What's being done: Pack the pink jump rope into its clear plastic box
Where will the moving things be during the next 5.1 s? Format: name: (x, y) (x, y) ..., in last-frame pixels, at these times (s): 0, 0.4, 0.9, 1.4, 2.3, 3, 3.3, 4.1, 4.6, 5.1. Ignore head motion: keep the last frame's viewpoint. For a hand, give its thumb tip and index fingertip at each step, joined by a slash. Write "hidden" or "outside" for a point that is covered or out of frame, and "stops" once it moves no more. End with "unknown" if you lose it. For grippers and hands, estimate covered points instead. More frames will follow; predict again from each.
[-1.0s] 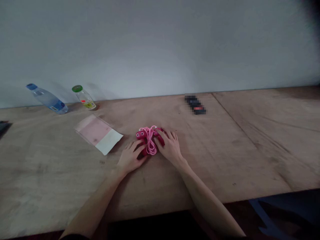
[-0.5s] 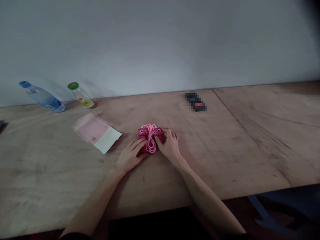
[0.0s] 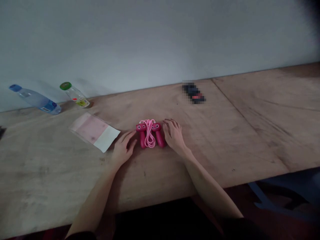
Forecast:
left hand: (135, 140)/(136, 132) (123, 135)/(118, 129) (140, 145)/(135, 131) (138, 144)/(135, 131) (137, 142)/(135, 131) (147, 134)/(151, 129) (145, 129)/(149, 130) (145, 133)/(148, 134) (144, 131)/(145, 132) (142, 135)/(144, 133)
right hand: (164, 125)/(162, 122) (165, 128)/(164, 120) (164, 129)/(163, 120) (163, 129)/(162, 120) (163, 128)/(158, 124) (153, 135)/(149, 133) (152, 135)/(149, 133) (152, 135)/(150, 134) (153, 133)/(152, 134) (155, 133)/(153, 133)

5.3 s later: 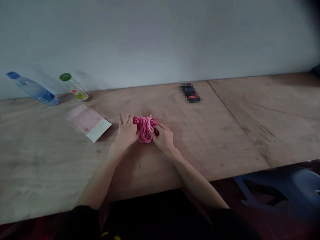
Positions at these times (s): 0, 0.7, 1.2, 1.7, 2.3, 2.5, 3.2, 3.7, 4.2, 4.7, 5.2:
pink jump rope: (146, 128) (144, 127) (145, 127) (145, 127) (143, 129) (138, 131) stops
thin white twist tie: hidden hidden (170, 113) (159, 117) stops
left hand: (138, 129)/(139, 127) (149, 140)/(149, 135) (149, 140)/(150, 138) (146, 142)/(149, 133) (136, 137)/(135, 133) (135, 138)/(135, 135) (131, 138)/(130, 136) (124, 137)/(124, 133) (131, 140)/(133, 137) (134, 139)/(132, 138) (134, 138)/(134, 132)
right hand: (152, 129)/(151, 131) (152, 128)/(150, 129) (178, 115)/(178, 115) (161, 122)/(160, 121) (151, 129)/(150, 123) (146, 131)/(145, 126) (147, 131)/(149, 127) (148, 131)/(153, 119) (146, 133)/(144, 131) (146, 138)/(143, 132) (148, 137)/(142, 132)

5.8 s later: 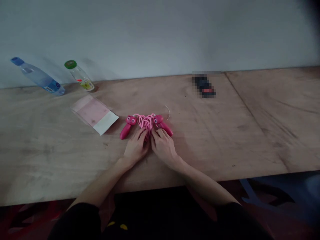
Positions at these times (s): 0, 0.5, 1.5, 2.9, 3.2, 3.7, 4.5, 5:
thin white twist tie: (169, 111) (169, 111) (170, 112) (149, 132) hidden hidden hidden hidden
left hand: (146, 140)/(149, 129) (149, 142)/(151, 130) (147, 137)/(147, 139) (142, 136)/(142, 138) (145, 140)/(148, 134) (133, 134)/(134, 132) (136, 130)/(137, 132) (141, 128)/(141, 129)
right hand: (153, 136)/(149, 130) (151, 136)/(147, 135) (169, 120)/(166, 119) (152, 133)/(149, 135) (153, 131)/(150, 132) (154, 133)/(150, 132) (152, 125)/(152, 132) (146, 128)/(148, 131)

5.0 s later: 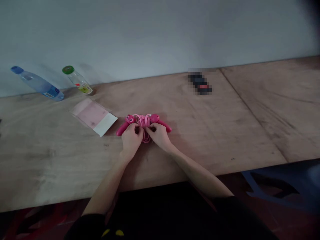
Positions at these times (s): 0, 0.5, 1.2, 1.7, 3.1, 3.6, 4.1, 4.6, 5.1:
left hand: (140, 128)/(140, 128) (140, 126)/(142, 128) (145, 132)/(144, 127) (146, 131)/(146, 127) (142, 129)/(144, 125) (144, 130)/(146, 127) (142, 128)/(136, 125) (143, 130)/(144, 128) (145, 128)/(146, 129)

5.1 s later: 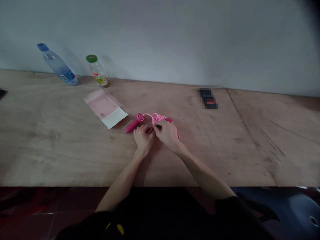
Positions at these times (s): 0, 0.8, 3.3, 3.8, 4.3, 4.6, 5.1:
left hand: (152, 128)/(153, 129) (154, 128)/(155, 129) (154, 129)/(155, 131) (157, 130)/(151, 126) (137, 126)/(134, 121) (144, 128)/(142, 126) (144, 129)/(141, 128)
right hand: (155, 126)/(153, 128) (158, 129)/(159, 131) (154, 127)/(157, 130) (158, 123)/(157, 127) (166, 129)/(169, 122) (166, 126)/(168, 120) (161, 125)/(165, 122)

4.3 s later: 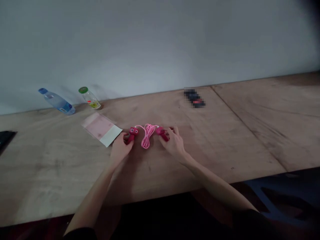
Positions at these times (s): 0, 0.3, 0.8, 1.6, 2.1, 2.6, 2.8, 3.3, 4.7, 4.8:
pink jump rope: (147, 135) (148, 135) (147, 134) (148, 133) (148, 132) (149, 132) (153, 130) (145, 138) (148, 139) (149, 139)
clear plastic box: (102, 129) (102, 129) (102, 129) (102, 129) (102, 129) (109, 128) (120, 131) (131, 133) (137, 134) (137, 135)
left hand: (132, 140)/(130, 135) (139, 141)/(137, 139) (139, 141)/(137, 141) (143, 140)/(142, 139) (100, 131)/(97, 127) (98, 124)/(91, 121) (108, 127)/(101, 122) (120, 130)/(112, 124) (126, 136)/(118, 127) (127, 137)/(119, 127)
right hand: (160, 136)/(161, 130) (159, 134)/(160, 128) (154, 134)/(158, 130) (153, 137)/(150, 132) (146, 146)/(147, 136) (150, 143)/(148, 134) (152, 140)/(152, 131) (148, 151)/(146, 142) (155, 137)/(149, 131) (158, 133)/(153, 131)

